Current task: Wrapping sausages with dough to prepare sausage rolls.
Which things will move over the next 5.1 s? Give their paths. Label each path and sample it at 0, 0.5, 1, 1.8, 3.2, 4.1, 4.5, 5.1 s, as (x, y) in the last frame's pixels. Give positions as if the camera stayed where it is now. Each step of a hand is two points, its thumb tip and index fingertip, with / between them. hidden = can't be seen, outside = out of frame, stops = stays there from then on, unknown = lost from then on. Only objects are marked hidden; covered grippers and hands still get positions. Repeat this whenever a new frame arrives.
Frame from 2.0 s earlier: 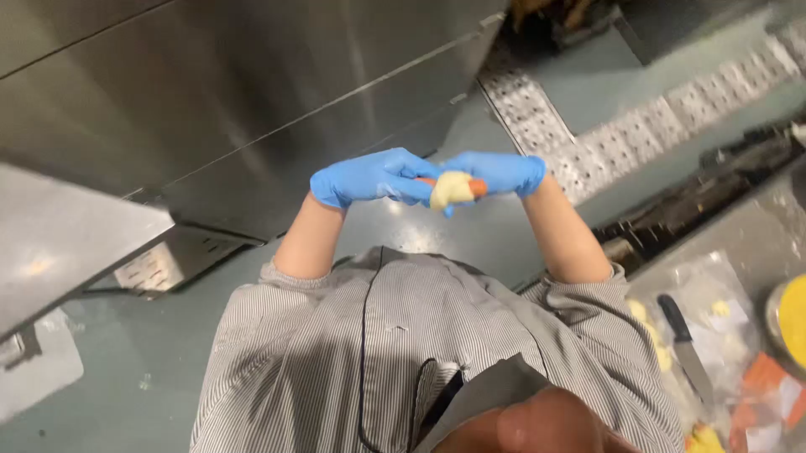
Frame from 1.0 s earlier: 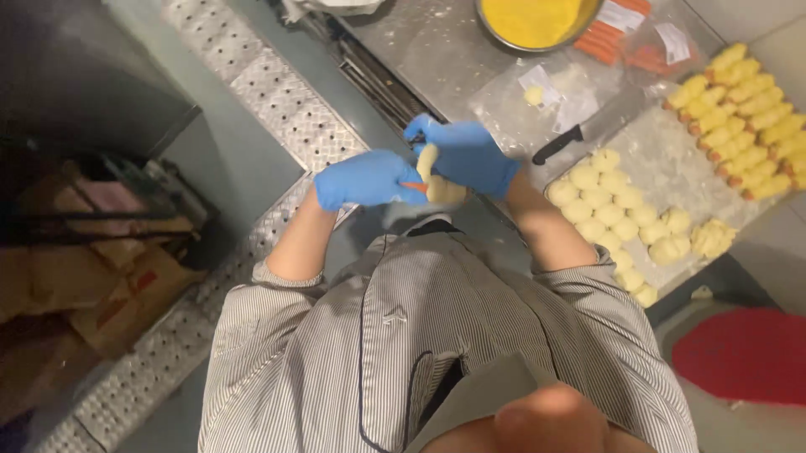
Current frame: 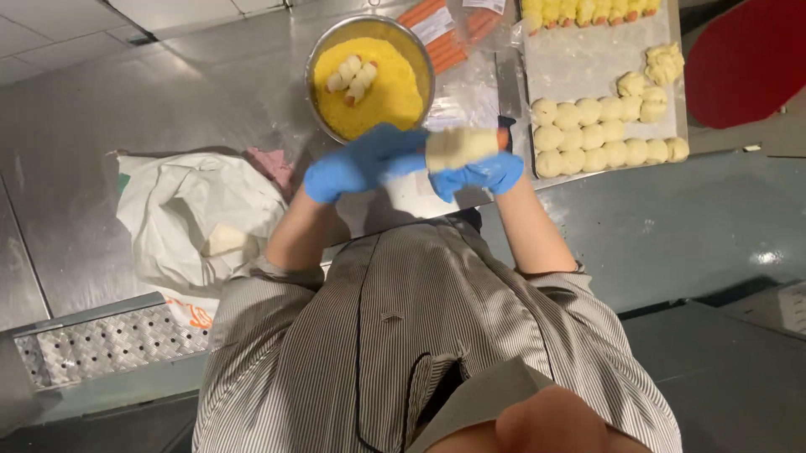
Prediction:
dough-wrapped sausage: (462, 147) (454, 113) (442, 124) (436, 105) (436, 109) (453, 118) (445, 144) (445, 166)
left hand: (426, 165)/(443, 148) (434, 112)/(412, 91) (432, 130)/(451, 122) (443, 108)/(439, 45) (437, 113)/(428, 88) (461, 125)/(450, 98) (423, 127)/(444, 115) (444, 164)/(448, 141)
right hand: (449, 166)/(443, 166) (450, 101)/(446, 87) (457, 116)/(462, 104) (431, 117)/(437, 102) (418, 122)/(422, 109) (443, 116)/(473, 95) (438, 131)/(452, 122) (456, 141)/(443, 131)

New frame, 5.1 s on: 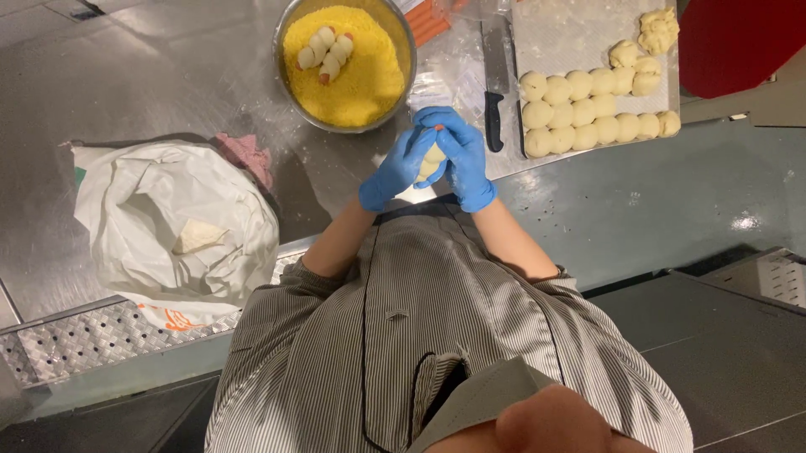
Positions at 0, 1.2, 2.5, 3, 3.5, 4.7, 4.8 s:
dough-wrapped sausage: (431, 154) (360, 49) stops
piece of pale dough: (602, 81) (642, 60) (411, 42) (158, 207) (187, 201) (171, 230) (179, 211)
white plastic flour bag: (179, 229) (179, 229) (179, 229) (179, 229) (179, 242) stops
left hand: (429, 155)/(431, 131) (515, 64)/(515, 53) (321, 132)/(317, 121) (157, 285)/(135, 285) (217, 249)/(209, 237) (185, 243)/(165, 231) (196, 242)/(180, 230)
right hand: (439, 135)/(425, 124) (615, 79)/(620, 46) (435, 31)/(412, 26) (201, 192)/(178, 178) (207, 177)/(197, 173) (203, 213)/(182, 200) (212, 185)/(196, 173)

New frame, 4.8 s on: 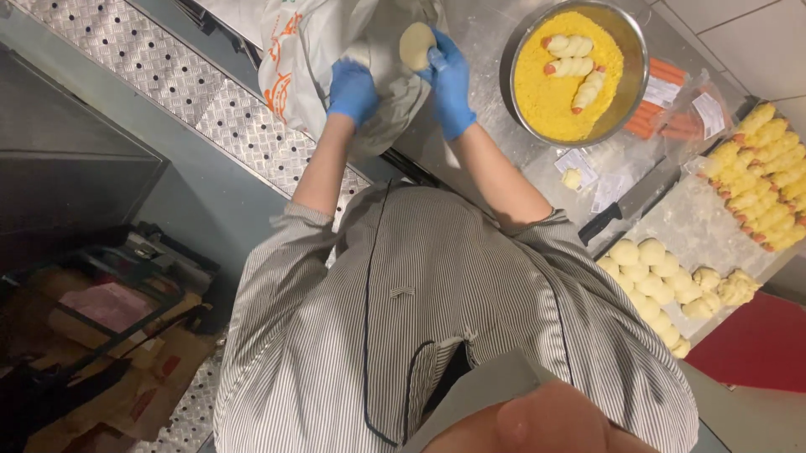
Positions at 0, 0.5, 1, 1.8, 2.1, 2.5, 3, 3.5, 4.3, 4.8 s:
piece of pale dough: (417, 47) (430, 21) (438, 32) (432, 41) (451, 53) (555, 99) (624, 188) (644, 229) (691, 240) (683, 230)
white plastic flour bag: (346, 63) (356, 34) stops
left hand: (366, 74)/(363, 52) (348, 45)/(375, 22) (364, 38)/(391, 25) (375, 46)/(386, 8) (449, 50)/(448, 24) (530, 81)/(535, 66) (616, 168)/(635, 160) (633, 195)/(650, 194) (660, 231)/(687, 224) (680, 228)/(692, 224)
right hand: (431, 55)/(430, 33) (437, 36)/(438, 8) (450, 36)/(451, 11) (451, 51)/(441, 14) (481, 52)/(469, 26) (574, 113)/(581, 93) (636, 216)/(648, 202) (667, 262)/(673, 248) (684, 266)/(716, 246) (666, 248)/(704, 244)

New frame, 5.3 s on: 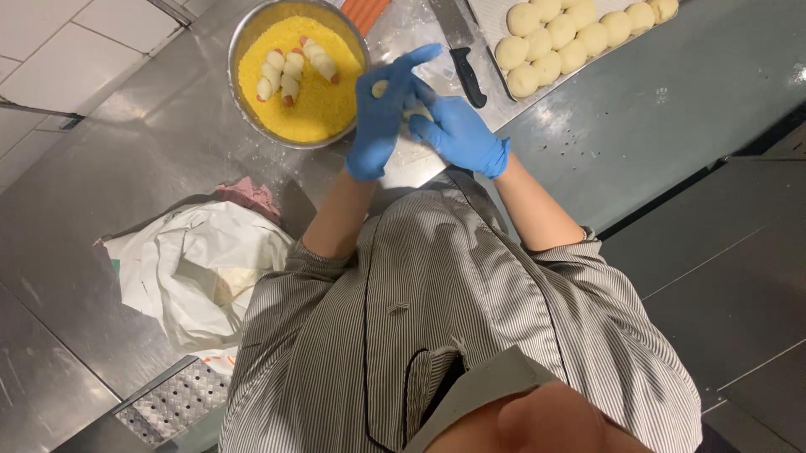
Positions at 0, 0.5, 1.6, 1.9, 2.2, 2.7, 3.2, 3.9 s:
piece of pale dough: (405, 111) (398, 131) (540, 31) (564, 66) (567, 66) (511, 89) (487, 106) (473, 107)
orange-red sausage: hidden hidden hidden hidden (417, 12) (508, 71) (484, 94) (451, 84)
left hand: (419, 79)/(433, 72) (320, 37)/(338, 80) (407, 2)/outside outside (412, 23)/(411, 24) (499, 87)/(508, 51) (469, 107)/(471, 73) (432, 88)/(442, 110)
right hand: (412, 133)/(406, 119) (416, 152)/(410, 129) (541, 47)/(527, 39) (559, 77)/(557, 61) (549, 77)/(566, 54) (509, 97)/(512, 86) (496, 117)/(501, 119) (505, 137)/(481, 159)

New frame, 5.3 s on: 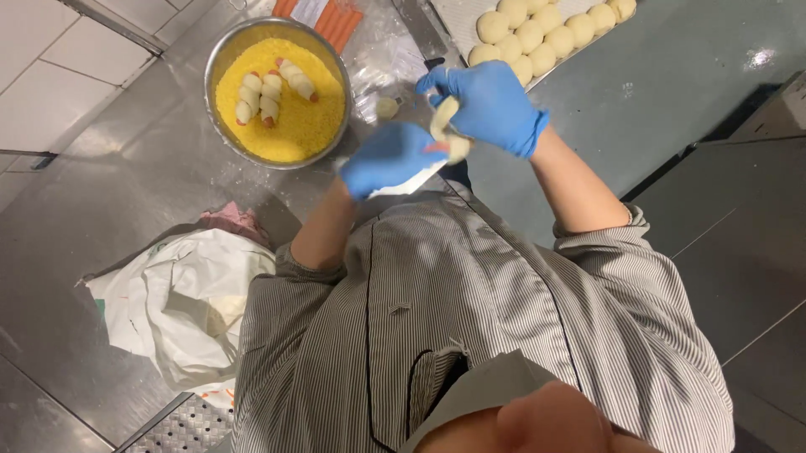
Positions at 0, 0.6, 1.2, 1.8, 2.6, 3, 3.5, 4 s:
piece of pale dough: (448, 131) (452, 149) (425, 59) (398, 113) (395, 109) (396, 109) (409, 110) (421, 115)
orange-red sausage: (443, 147) (454, 146) (427, 49) (410, 129) (406, 100) (402, 97) (413, 97) (427, 102)
left hand: (440, 152)/(426, 155) (412, 161)/(414, 167) (405, 96)/(407, 76) (418, 140)/(405, 141) (419, 122)/(424, 109) (424, 118)/(407, 51) (433, 115)/(416, 68) (436, 117)/(426, 82)
right hand: (426, 146)/(429, 94) (442, 158)/(424, 147) (435, 98)/(424, 115) (415, 128)/(415, 120) (428, 123)/(428, 107) (422, 125)/(417, 106) (416, 119)/(420, 98) (431, 112)/(445, 105)

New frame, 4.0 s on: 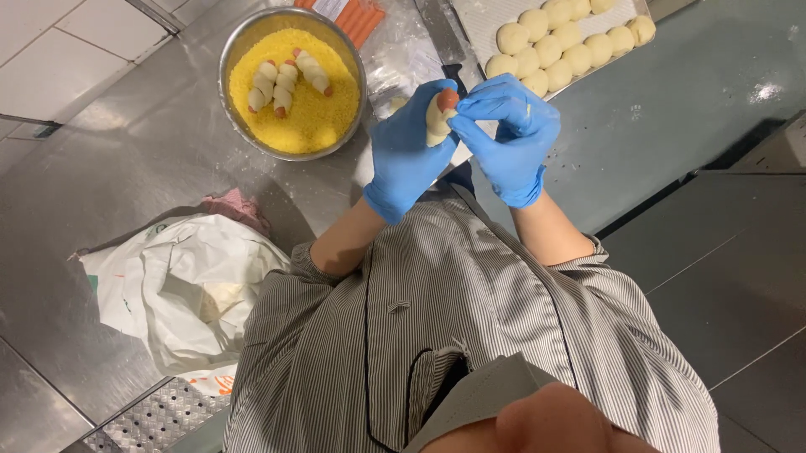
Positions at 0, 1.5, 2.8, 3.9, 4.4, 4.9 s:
piece of pale dough: (437, 120) (314, 106) (298, 112) stops
orange-red sausage: (443, 107) (315, 105) (299, 115) stops
piece of pale dough: (557, 11) (557, 11) outside (214, 255) (121, 360) (164, 284)
left hand: (455, 124)/(450, 88) (335, 116)/(306, 97) (429, 67)/(426, 50) (218, 280)/(207, 277) (167, 357)/(162, 331) (215, 281)/(202, 284)
right hand: (452, 119)/(467, 113) (430, 115)/(427, 80) outside (245, 213)/(224, 212) (178, 311)/(144, 313) (188, 238)/(168, 237)

